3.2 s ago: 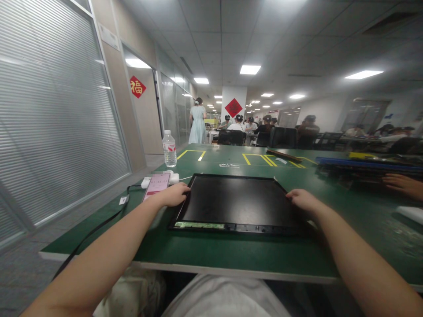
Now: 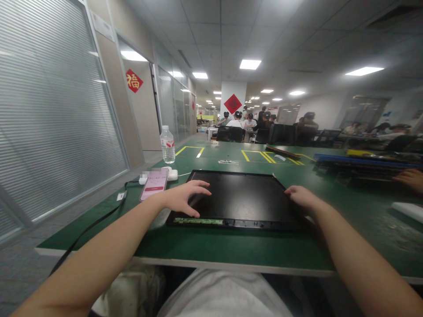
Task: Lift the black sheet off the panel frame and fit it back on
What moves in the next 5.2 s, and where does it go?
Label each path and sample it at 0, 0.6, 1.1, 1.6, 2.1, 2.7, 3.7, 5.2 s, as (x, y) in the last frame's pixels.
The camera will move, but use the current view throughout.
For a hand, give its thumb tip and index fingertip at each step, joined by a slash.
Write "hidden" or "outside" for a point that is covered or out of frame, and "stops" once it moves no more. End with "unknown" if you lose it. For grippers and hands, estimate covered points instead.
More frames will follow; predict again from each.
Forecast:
left hand: (198, 217)/(211, 196) (200, 208)/(206, 195) (186, 192)/(195, 188) (179, 195)/(195, 189) (181, 194)/(194, 189) (182, 193)/(194, 188) (190, 183)/(195, 173) (198, 184)/(198, 174)

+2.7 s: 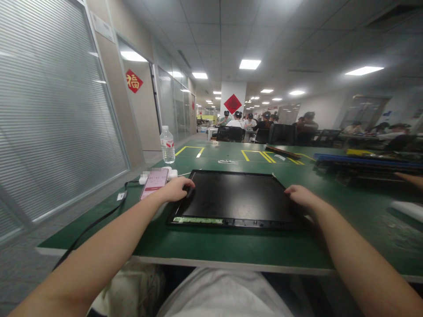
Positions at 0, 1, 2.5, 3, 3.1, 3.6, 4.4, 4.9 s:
thin black sheet: (235, 195) (236, 190) (235, 191) (236, 191) (234, 190) (233, 182) (242, 177) (265, 172)
left hand: (182, 193)/(194, 188) (190, 182)/(194, 172) (198, 183)/(197, 174) (196, 182)/(195, 173) (195, 181)/(194, 172) (194, 174)/(196, 164) (185, 166)/(191, 162) (199, 183)/(197, 177)
right hand: (293, 199)/(283, 195) (292, 198)/(284, 196) (293, 199)/(285, 198) (289, 200)/(283, 198) (288, 200)/(281, 197) (281, 187)/(280, 190) (294, 170)/(286, 176) (312, 170)/(313, 171)

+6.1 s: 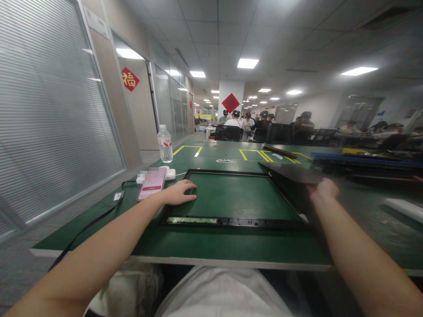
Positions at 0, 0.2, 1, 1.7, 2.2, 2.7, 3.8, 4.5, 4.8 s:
thin black sheet: (295, 176) (295, 177) (292, 176) (290, 174) (288, 162) (259, 167) (238, 177) (237, 184) (237, 184)
left hand: (199, 198)/(198, 190) (198, 198)/(198, 190) (197, 197)/(198, 188) (197, 195)/(198, 186) (195, 180)/(193, 172) (193, 171)/(191, 169) (195, 177)/(189, 175) (197, 183)/(191, 178) (196, 183)/(191, 178)
right hand: (320, 179)/(325, 177) (318, 180)/(322, 177) (314, 183)/(319, 180) (309, 181)/(314, 178) (313, 172)/(317, 169) (310, 170)/(304, 166) (282, 181)/(282, 175) (278, 186)/(275, 183) (277, 186)/(274, 185)

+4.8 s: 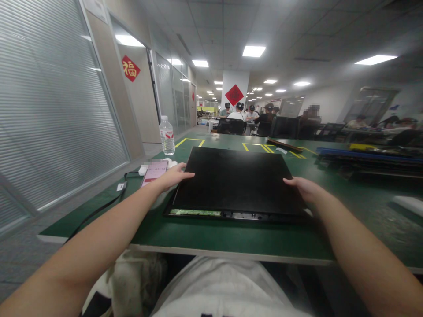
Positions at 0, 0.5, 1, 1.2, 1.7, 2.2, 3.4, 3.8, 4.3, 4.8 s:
thin black sheet: (239, 178) (239, 178) (239, 178) (239, 179) (239, 179) (238, 179) (238, 179) (236, 178) (232, 176) (226, 176)
left hand: (198, 175)/(193, 170) (197, 176)/(193, 172) (198, 177)/(193, 172) (198, 177)/(193, 172) (198, 177)/(193, 172) (198, 177)/(192, 173) (199, 179)/(192, 173) (197, 176)/(194, 171) (191, 169)/(190, 165) (185, 165)/(183, 166)
right hand: (281, 181)/(278, 179) (281, 183)/(276, 180) (281, 183)/(277, 180) (281, 183)/(277, 180) (281, 183)/(276, 180) (280, 182)/(275, 181) (281, 184)/(275, 182) (281, 183)/(274, 184) (283, 178)/(277, 176) (285, 175)/(282, 170)

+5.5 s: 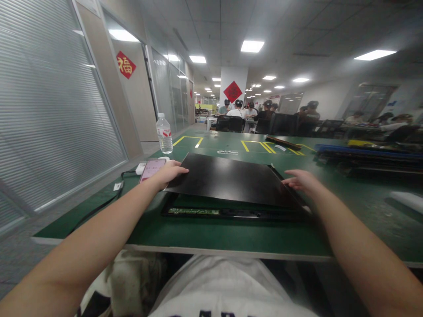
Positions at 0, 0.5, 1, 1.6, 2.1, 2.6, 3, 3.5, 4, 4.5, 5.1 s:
right hand: (286, 173)/(284, 173) (286, 173)/(285, 174) (285, 175)/(285, 175) (284, 177)/(283, 179) (284, 178)/(283, 180) (284, 178)/(282, 180) (284, 178)/(283, 180) (284, 178)/(282, 181) (284, 178)/(282, 181) (285, 177)/(283, 179) (285, 184)/(283, 187)

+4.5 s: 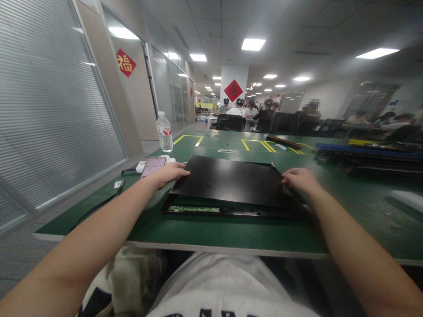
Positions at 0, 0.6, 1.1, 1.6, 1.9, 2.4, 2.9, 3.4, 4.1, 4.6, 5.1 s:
left hand: (193, 175)/(191, 170) (195, 173)/(192, 170) (193, 172)/(190, 167) (192, 179)/(189, 175) (192, 179)/(189, 175) (191, 179)/(188, 176) (191, 181)/(188, 178) (191, 180)/(188, 174) (185, 207)/(201, 184) (184, 206)/(205, 184) (193, 192)/(199, 179)
right hand: (285, 176)/(282, 179) (284, 183)/(283, 186) (289, 187)/(282, 184) stops

